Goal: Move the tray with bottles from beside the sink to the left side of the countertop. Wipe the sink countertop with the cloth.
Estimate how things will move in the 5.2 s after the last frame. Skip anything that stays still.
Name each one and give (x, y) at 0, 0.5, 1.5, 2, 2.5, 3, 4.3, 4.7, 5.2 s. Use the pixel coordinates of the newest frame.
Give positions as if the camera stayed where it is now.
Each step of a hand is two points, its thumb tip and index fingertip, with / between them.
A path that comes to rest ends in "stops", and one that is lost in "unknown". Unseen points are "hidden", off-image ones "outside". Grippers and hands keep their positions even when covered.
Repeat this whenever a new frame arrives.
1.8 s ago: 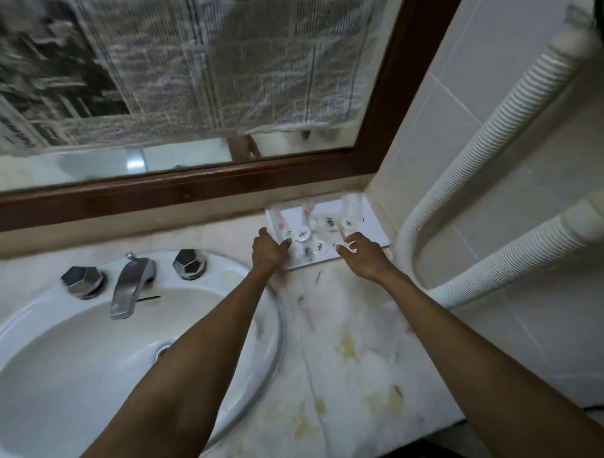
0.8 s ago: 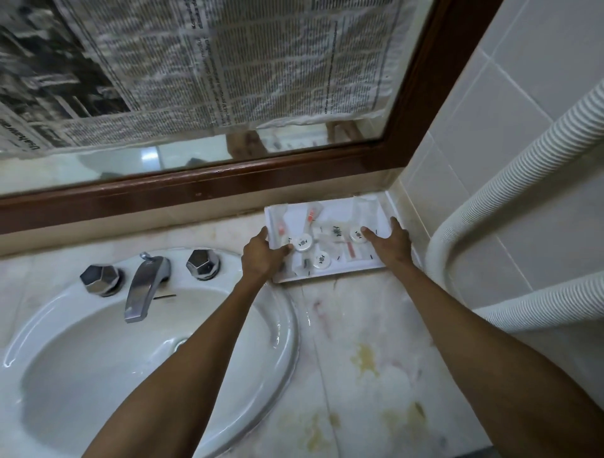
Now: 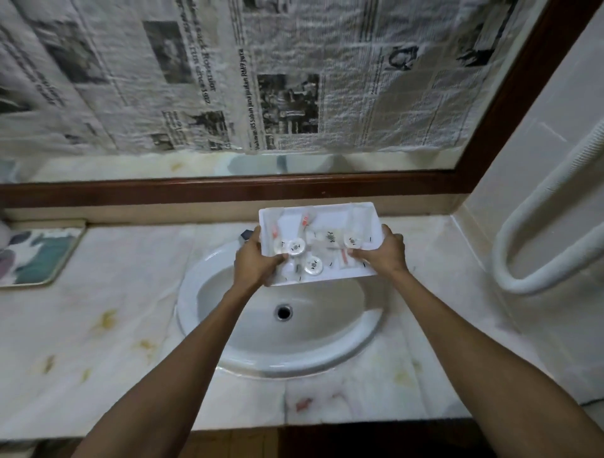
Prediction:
white tray with toiletry bottles: (322, 243) (164, 291) outside outside outside outside outside stops
green cloth: (45, 258) (45, 258) (45, 258) (45, 258) (45, 258) (45, 258) (40, 236) (99, 244) (113, 241)
left hand: (289, 256)/(272, 233) (109, 326)/(70, 299) outside outside outside outside (42, 239)/(38, 220) (92, 234)/(93, 221) (120, 246)/(126, 231)
right hand: (347, 253)/(372, 234) (186, 298)/(222, 264) outside outside outside outside (110, 246)/(127, 234) (160, 244)/(178, 235) (183, 249)/(200, 241)

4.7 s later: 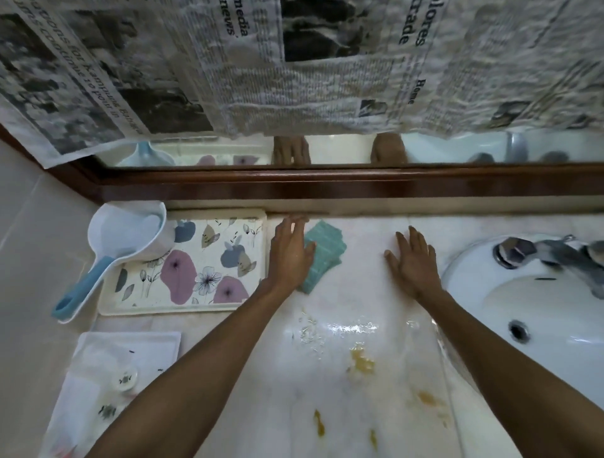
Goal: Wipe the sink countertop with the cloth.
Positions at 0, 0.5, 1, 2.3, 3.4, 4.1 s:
green cloth: (318, 253) (314, 243) (359, 272) (398, 319) (316, 349) (267, 369)
left hand: (313, 241)/(305, 221) (335, 252)/(328, 229) (375, 289)/(380, 267) (410, 335)/(420, 317) (334, 367)/(338, 338) (287, 386)/(287, 355)
right hand: (389, 252)/(401, 237) (427, 261)/(433, 246) (442, 258)/(442, 244) (448, 264)/(442, 257) (376, 280)/(379, 260) (367, 303)/(375, 279)

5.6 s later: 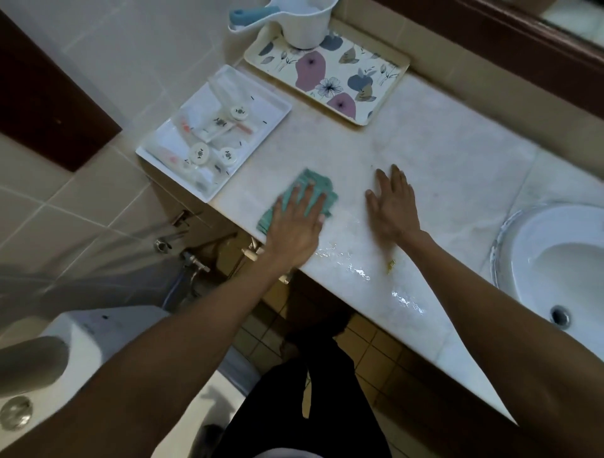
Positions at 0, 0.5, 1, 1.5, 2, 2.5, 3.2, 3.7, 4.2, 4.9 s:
green cloth: (299, 203) (314, 196) (366, 281) (448, 276) (410, 245) (477, 361) (459, 316) (519, 383) outside outside
left hand: (320, 218)/(320, 195) (338, 206)/(332, 182) (373, 303)/(391, 282) (471, 297)/(472, 271) (433, 252)/(430, 227) (488, 391)/(507, 368) (485, 330)/(477, 297) (546, 409)/(544, 369) outside outside
right hand: (371, 192)/(382, 173) (414, 222)/(421, 210) (506, 278)/(512, 262) (540, 313)/(538, 293) (550, 312)/(527, 308) (561, 315)/(544, 341) (556, 318)/(544, 341) outside outside outside

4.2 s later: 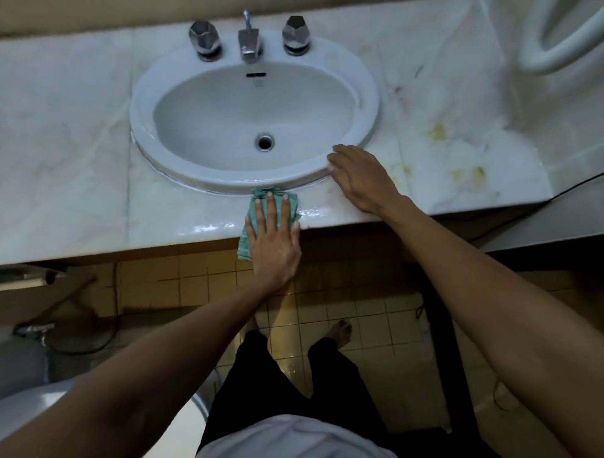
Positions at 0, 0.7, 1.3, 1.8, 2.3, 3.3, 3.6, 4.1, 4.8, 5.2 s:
green cloth: (269, 222) (391, 171) (410, 165) (436, 167) (452, 177) (412, 146) (463, 133) (462, 110) (452, 162) (439, 148)
left hand: (294, 224)/(280, 197) (413, 177)/(406, 154) (433, 179)/(433, 155) (454, 180)/(460, 161) (458, 198)/(470, 181) (430, 155)/(431, 135) (482, 148)/(481, 128) (483, 120)/(483, 101) (454, 184)/(470, 171) (454, 166)/(460, 146)
right hand: (334, 169)/(333, 163) (515, 187)/(525, 178) (517, 195)/(537, 184) (527, 204)/(544, 188) (534, 226)/(550, 194) (533, 180)/(535, 166) (526, 182)/(526, 171) (532, 189)/(533, 180) (542, 191)/(542, 179) (504, 163)/(509, 150)

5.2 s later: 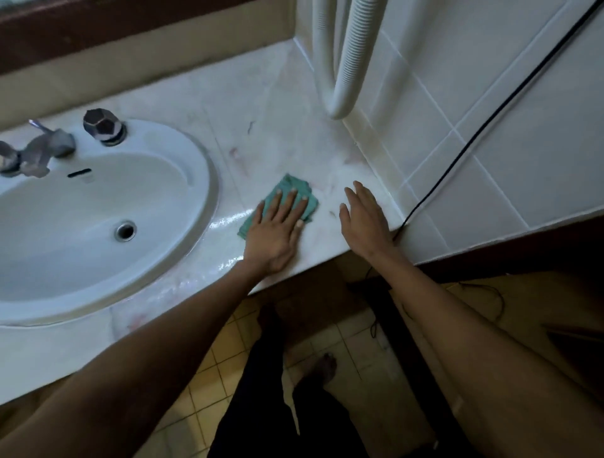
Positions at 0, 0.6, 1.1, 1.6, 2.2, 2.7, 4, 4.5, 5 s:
green cloth: (279, 207) (229, 105) (163, 92) (231, 70) (267, 59) (278, 68) (358, 204) (279, 209) (206, 275)
left hand: (298, 221)/(301, 197) (244, 114)/(247, 97) (178, 91)/(171, 75) (251, 66)/(245, 52) (282, 70)/(289, 55) (293, 77)/(302, 63) (377, 224)/(388, 204) (298, 223)/(304, 199) (226, 293)/(232, 265)
right hand: (346, 205)/(351, 188) (295, 128)/(305, 113) (277, 107)/(293, 92) (278, 105)/(294, 90) (285, 106)/(295, 90) (284, 115)/(296, 98) (399, 248)/(406, 225) (357, 226)/(361, 209) (280, 245)/(288, 222)

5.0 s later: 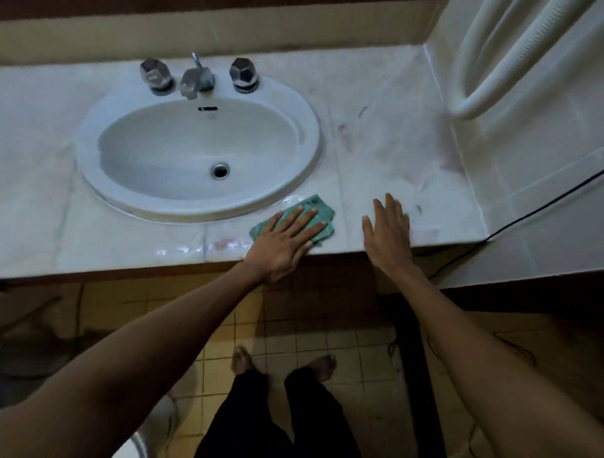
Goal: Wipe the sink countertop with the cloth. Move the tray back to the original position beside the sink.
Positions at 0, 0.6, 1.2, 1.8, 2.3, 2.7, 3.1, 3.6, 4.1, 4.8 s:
green cloth: (294, 223) (124, 245) (46, 239) (6, 159) outside outside stops
left hand: (309, 243)/(320, 221) (136, 260)/(146, 234) (58, 252)/(66, 228) (19, 158)/(19, 144) (1, 120)/outside outside outside outside outside outside
right hand: (368, 218)/(378, 202) (185, 205)/(188, 196) (96, 202)/(107, 190) (50, 140)/(58, 119) (27, 124)/(39, 104) outside outside outside outside outside/(21, 128)

